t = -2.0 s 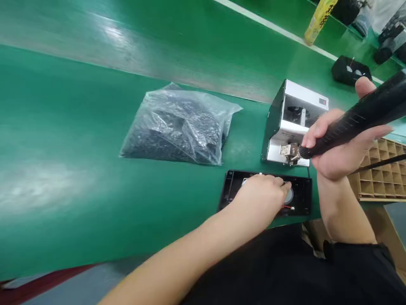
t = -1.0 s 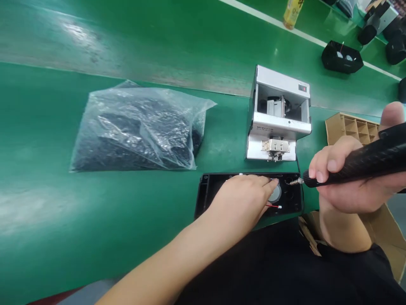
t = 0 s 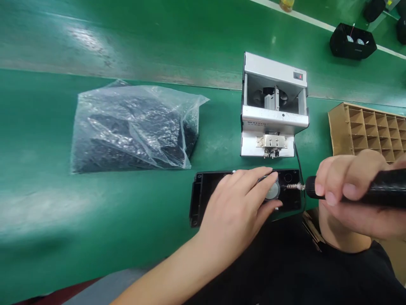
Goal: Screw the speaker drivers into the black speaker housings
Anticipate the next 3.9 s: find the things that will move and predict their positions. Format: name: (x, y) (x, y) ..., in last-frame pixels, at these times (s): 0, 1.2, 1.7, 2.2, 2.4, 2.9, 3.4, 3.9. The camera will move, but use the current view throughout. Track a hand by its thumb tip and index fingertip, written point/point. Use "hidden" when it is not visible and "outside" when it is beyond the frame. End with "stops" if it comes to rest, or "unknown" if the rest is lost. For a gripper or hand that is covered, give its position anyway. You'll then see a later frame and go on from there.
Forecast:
black electric screwdriver: (368, 187) (336, 175) (339, 173) (350, 178) (343, 178) (368, 140) (332, 129) (374, 144)
left hand: (278, 195)/(276, 177) (271, 196)/(270, 184) (270, 199)/(271, 184) (270, 198)/(270, 185) (270, 197)/(268, 188) (271, 198)/(271, 184) (273, 199)/(271, 185) (270, 197)/(270, 184)

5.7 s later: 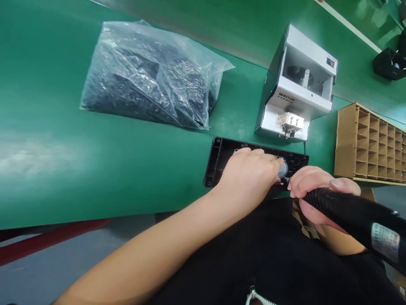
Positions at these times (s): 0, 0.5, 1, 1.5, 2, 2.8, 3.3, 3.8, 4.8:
black electric screwdriver: (352, 216) (372, 169) (357, 96) (354, 96) (348, 144) (300, 139) (318, 142) (332, 144) hidden
left hand: (272, 178)/(275, 167) (274, 179)/(277, 165) (277, 178)/(275, 168) (278, 178)/(275, 168) (271, 187)/(275, 180) (271, 186)/(275, 180) (271, 184)/(275, 178) (272, 183)/(273, 182) (265, 182)/(264, 189)
right hand: (353, 246)/(334, 204) outside/(385, 134) outside/(401, 33) (404, 95)/(375, 8) unknown

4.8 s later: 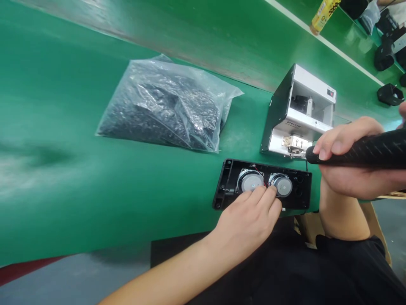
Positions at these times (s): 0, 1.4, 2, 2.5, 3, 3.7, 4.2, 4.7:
black electric screwdriver: hidden hidden (350, 222) (316, 215) (321, 210) (325, 206) (321, 206) (321, 208)
left hand: (272, 202)/(271, 209) (273, 203)/(271, 212) (255, 186)/(257, 192) (257, 186)/(257, 193) (260, 188)/(256, 196) stops

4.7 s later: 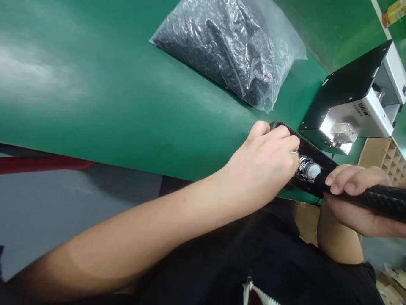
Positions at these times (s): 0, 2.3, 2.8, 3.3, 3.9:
black electric screwdriver: (367, 195) hidden hidden outside outside
left hand: (293, 158)/(284, 170) (280, 158)/(285, 158) stops

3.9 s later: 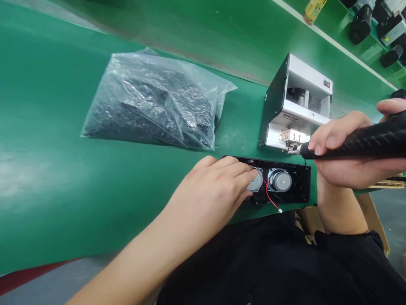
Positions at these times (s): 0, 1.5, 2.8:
black electric screwdriver: (358, 144) (364, 127) (342, 135)
right hand: outside/(382, 102) outside/(383, 65) (386, 163)/(325, 109)

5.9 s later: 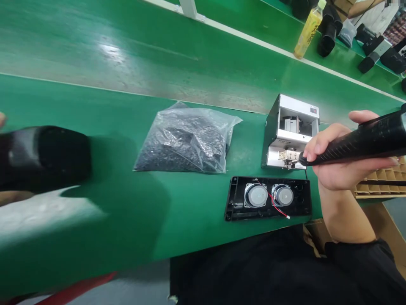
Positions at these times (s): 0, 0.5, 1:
black electric screwdriver: (358, 143) (385, 161) (360, 141)
right hand: outside/(352, 121) outside/(386, 139) (378, 148)/(346, 135)

